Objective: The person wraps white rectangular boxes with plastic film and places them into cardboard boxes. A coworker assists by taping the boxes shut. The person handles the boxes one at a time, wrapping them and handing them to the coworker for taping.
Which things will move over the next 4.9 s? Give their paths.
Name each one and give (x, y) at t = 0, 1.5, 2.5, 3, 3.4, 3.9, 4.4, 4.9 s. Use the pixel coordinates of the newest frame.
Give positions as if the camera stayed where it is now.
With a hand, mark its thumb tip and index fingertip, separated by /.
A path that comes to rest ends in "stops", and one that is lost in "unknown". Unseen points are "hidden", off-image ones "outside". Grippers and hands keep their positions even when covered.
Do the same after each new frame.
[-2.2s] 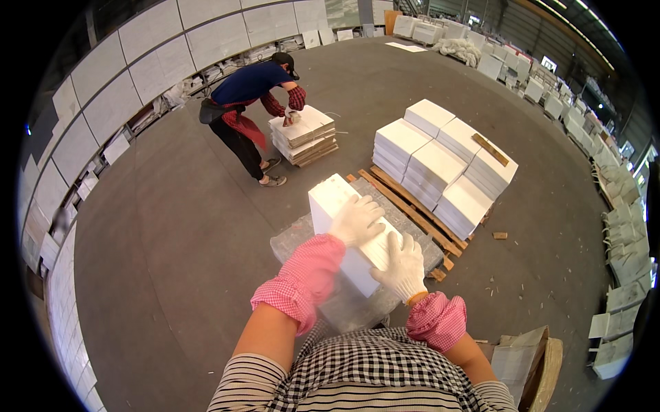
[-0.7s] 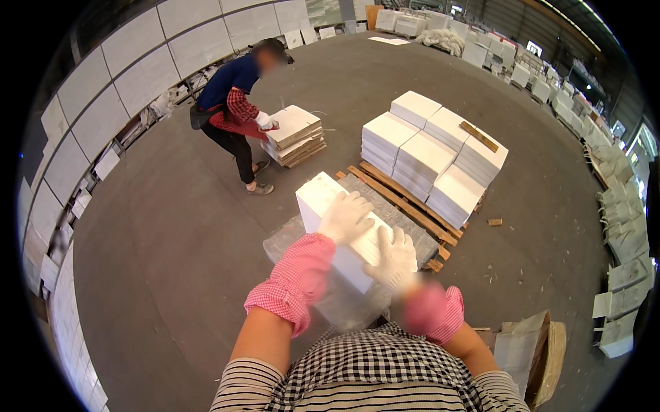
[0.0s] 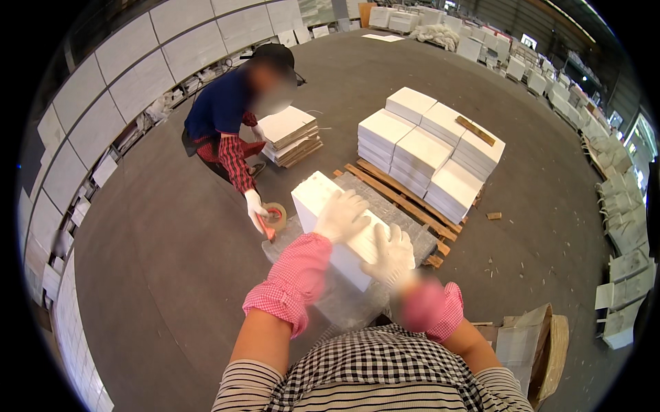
right hand: (366, 261)/(379, 227) (365, 261)/(379, 230) (364, 265)/(381, 226) (365, 267)/(396, 222) (366, 273)/(405, 230) (367, 269)/(397, 232) stops

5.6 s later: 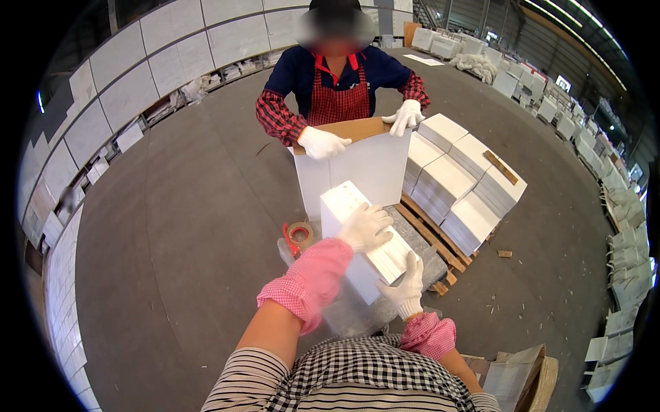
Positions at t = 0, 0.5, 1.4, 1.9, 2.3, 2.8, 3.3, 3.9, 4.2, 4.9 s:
white cardboard box: (353, 165) (353, 165) (353, 165) (353, 165) (353, 165) (353, 165) (353, 165) (353, 165) (353, 165) (365, 182)
left hand: (388, 236)/(389, 223) (388, 236)/(388, 223) (388, 235)/(388, 224) (389, 236)/(388, 225) (387, 234)/(388, 224) (388, 234)/(388, 223) (388, 235)/(388, 224) (388, 236)/(388, 225) (391, 235)/(393, 221) (336, 106)/(318, 54)

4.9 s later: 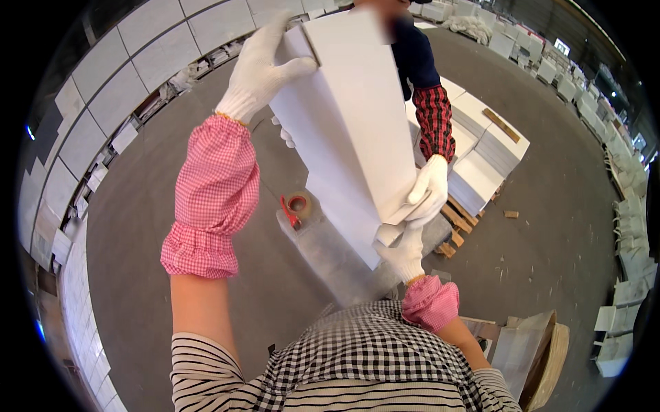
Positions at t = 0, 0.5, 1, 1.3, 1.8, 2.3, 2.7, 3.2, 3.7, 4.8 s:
stack of white tiles: hidden hidden hidden (351, 186) (353, 204) (360, 196) (363, 211) hidden hidden hidden
white cardboard box: (345, 139) (362, 167) (360, 167) (352, 181) (348, 213) (355, 208) (356, 206) (354, 203) (357, 205) (353, 208)
left hand: (303, 64)/(280, 17) (342, 141)/(360, 109) (313, 128)/(307, 109) (315, 159)/(312, 142) (322, 203)/(320, 192) (340, 203)/(338, 185) (363, 228)/(368, 188) (379, 215)/(386, 192) (373, 206)/(373, 190) (316, 159)/(313, 159)
right hand: (375, 241)/(404, 211) (374, 256)/(389, 238) (399, 237)/(396, 226) (404, 235)/(400, 232) (392, 249)/(399, 232) (389, 226)/(416, 207) (392, 235)/(394, 220) (381, 239)/(401, 207) (375, 247)/(385, 215) (373, 245)/(381, 216)

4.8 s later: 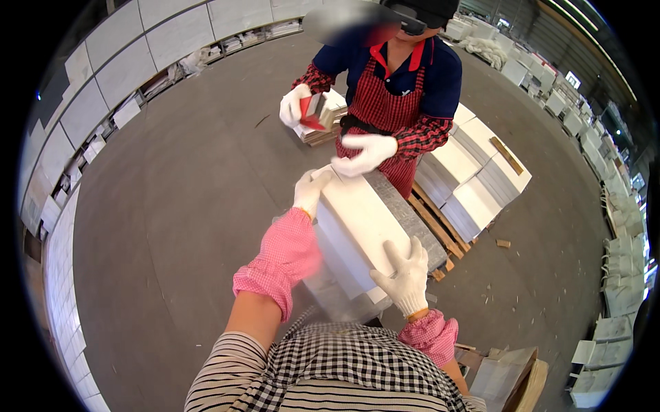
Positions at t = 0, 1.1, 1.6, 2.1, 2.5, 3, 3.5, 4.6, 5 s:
right hand: (376, 273)/(389, 244) (385, 279)/(405, 258) (388, 281)/(402, 261) (389, 282)/(401, 262) (384, 280)/(402, 259) (382, 279)/(399, 262) (383, 280)/(401, 262) (379, 290)/(399, 278) (370, 282)/(416, 244)

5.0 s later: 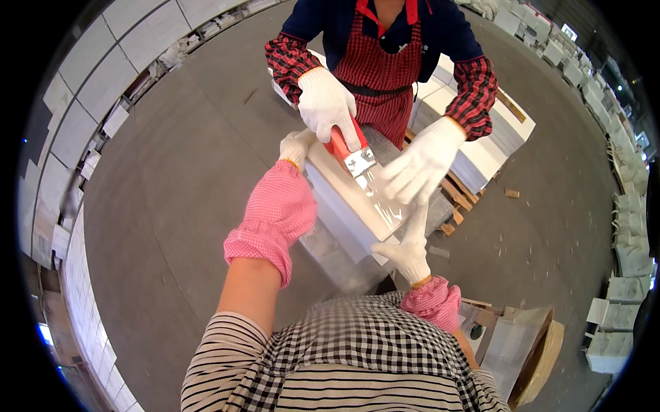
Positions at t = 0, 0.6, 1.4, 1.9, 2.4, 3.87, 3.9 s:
white cardboard box: (354, 196) (357, 185) (357, 185) (355, 185) (349, 185) (394, 178) (394, 178)
left hand: (316, 131)/(312, 133) (301, 128)/(305, 130) (397, 202)/(398, 180) (395, 202)/(396, 182) (341, 211)/(359, 200) (390, 203)/(376, 216) (393, 203)/(378, 216)
right hand: (375, 245)/(419, 201) (374, 240)/(395, 204) (380, 240)/(402, 203) (404, 217)/(413, 188) (391, 210)/(393, 195) (443, 160)/(436, 171) (442, 161)/(435, 173)

